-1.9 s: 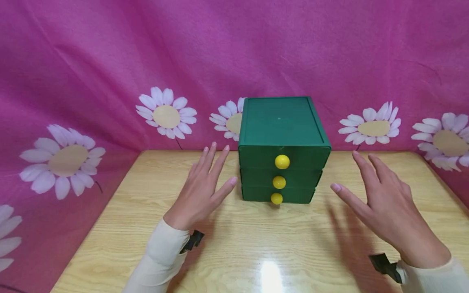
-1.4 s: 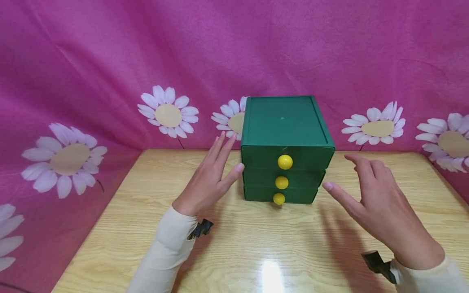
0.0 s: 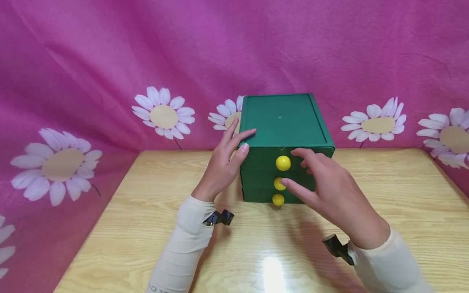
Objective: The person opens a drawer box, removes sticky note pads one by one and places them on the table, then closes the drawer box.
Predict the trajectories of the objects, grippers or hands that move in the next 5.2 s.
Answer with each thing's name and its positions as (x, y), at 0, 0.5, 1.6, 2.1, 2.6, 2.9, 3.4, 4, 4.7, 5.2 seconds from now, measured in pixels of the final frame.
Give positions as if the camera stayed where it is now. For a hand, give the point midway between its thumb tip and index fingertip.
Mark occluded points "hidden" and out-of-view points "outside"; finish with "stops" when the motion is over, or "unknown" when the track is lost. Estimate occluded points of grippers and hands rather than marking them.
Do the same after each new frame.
green drawer with yellow knob: (285, 159) (285, 159) (285, 159) (285, 158) (286, 159) (286, 160) (286, 161) (287, 164) (287, 167) (287, 168)
right hand: (288, 168) (282, 167) (279, 168) (279, 167) (281, 168) (281, 168) (282, 171) (282, 176) (284, 179) (284, 182)

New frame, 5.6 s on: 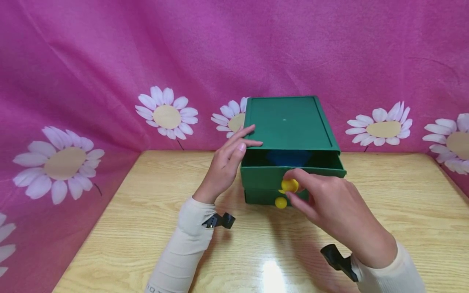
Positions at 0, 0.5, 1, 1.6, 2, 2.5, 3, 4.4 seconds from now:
green drawer with yellow knob: (292, 173) (292, 173) (292, 174) (292, 176) (292, 177) (292, 178) (292, 179) (292, 183)
right hand: (287, 188) (287, 190) (287, 192) (288, 194) (287, 195) (288, 198) (288, 200) (289, 206)

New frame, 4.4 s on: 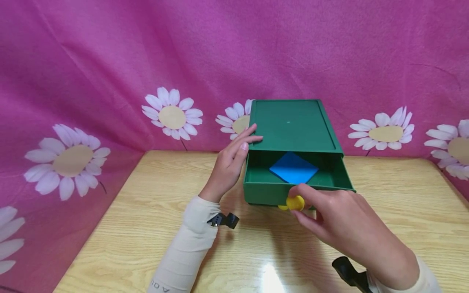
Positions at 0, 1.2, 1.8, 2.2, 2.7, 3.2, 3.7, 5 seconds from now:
green drawer with yellow knob: (297, 184) (297, 187) (297, 189) (298, 191) (298, 193) (297, 194) stops
right hand: (294, 207) (293, 214) (292, 220) (293, 224) (292, 229) (292, 231) (292, 234) (293, 236)

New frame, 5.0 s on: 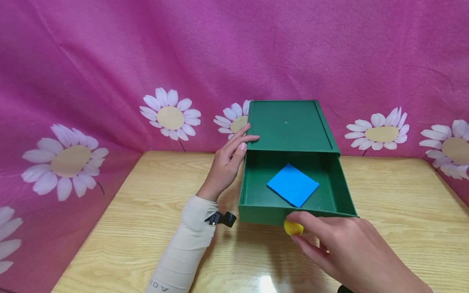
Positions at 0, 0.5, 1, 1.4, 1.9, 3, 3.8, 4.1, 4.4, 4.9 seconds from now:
right hand: (291, 235) (297, 232) (303, 226) (307, 222) (311, 217) (316, 194) (299, 192) (293, 190) stops

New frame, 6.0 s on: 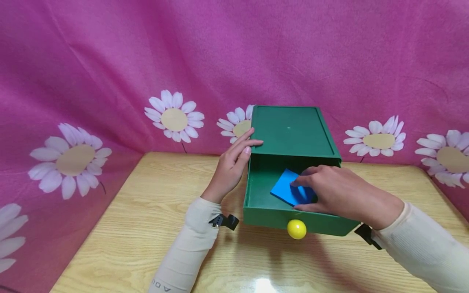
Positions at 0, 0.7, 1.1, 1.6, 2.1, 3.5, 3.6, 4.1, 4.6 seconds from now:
blue sticky note pad: (294, 189) (292, 186) (292, 186) (292, 186) (292, 186) (296, 183) (297, 182) (298, 179) (300, 176)
right hand: (294, 198) (292, 195) (293, 193) (294, 192) (294, 190) (297, 190) (298, 189) (301, 186) (303, 182)

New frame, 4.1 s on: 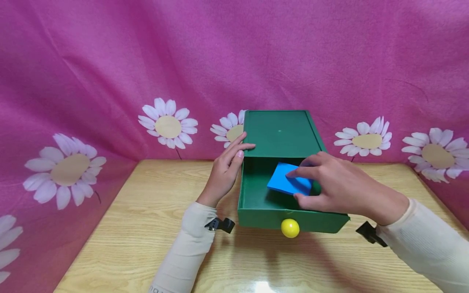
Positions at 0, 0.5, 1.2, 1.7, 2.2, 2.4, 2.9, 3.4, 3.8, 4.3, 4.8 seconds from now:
blue sticky note pad: (290, 180) (292, 177) (293, 176) (298, 177) (311, 177) (318, 176) (332, 176) (344, 177) (358, 178) (367, 179) (371, 182)
right hand: (293, 186) (294, 183) (296, 183) (301, 185) (314, 187) (320, 187) (334, 187) (346, 187) (359, 187) (366, 185) (369, 189)

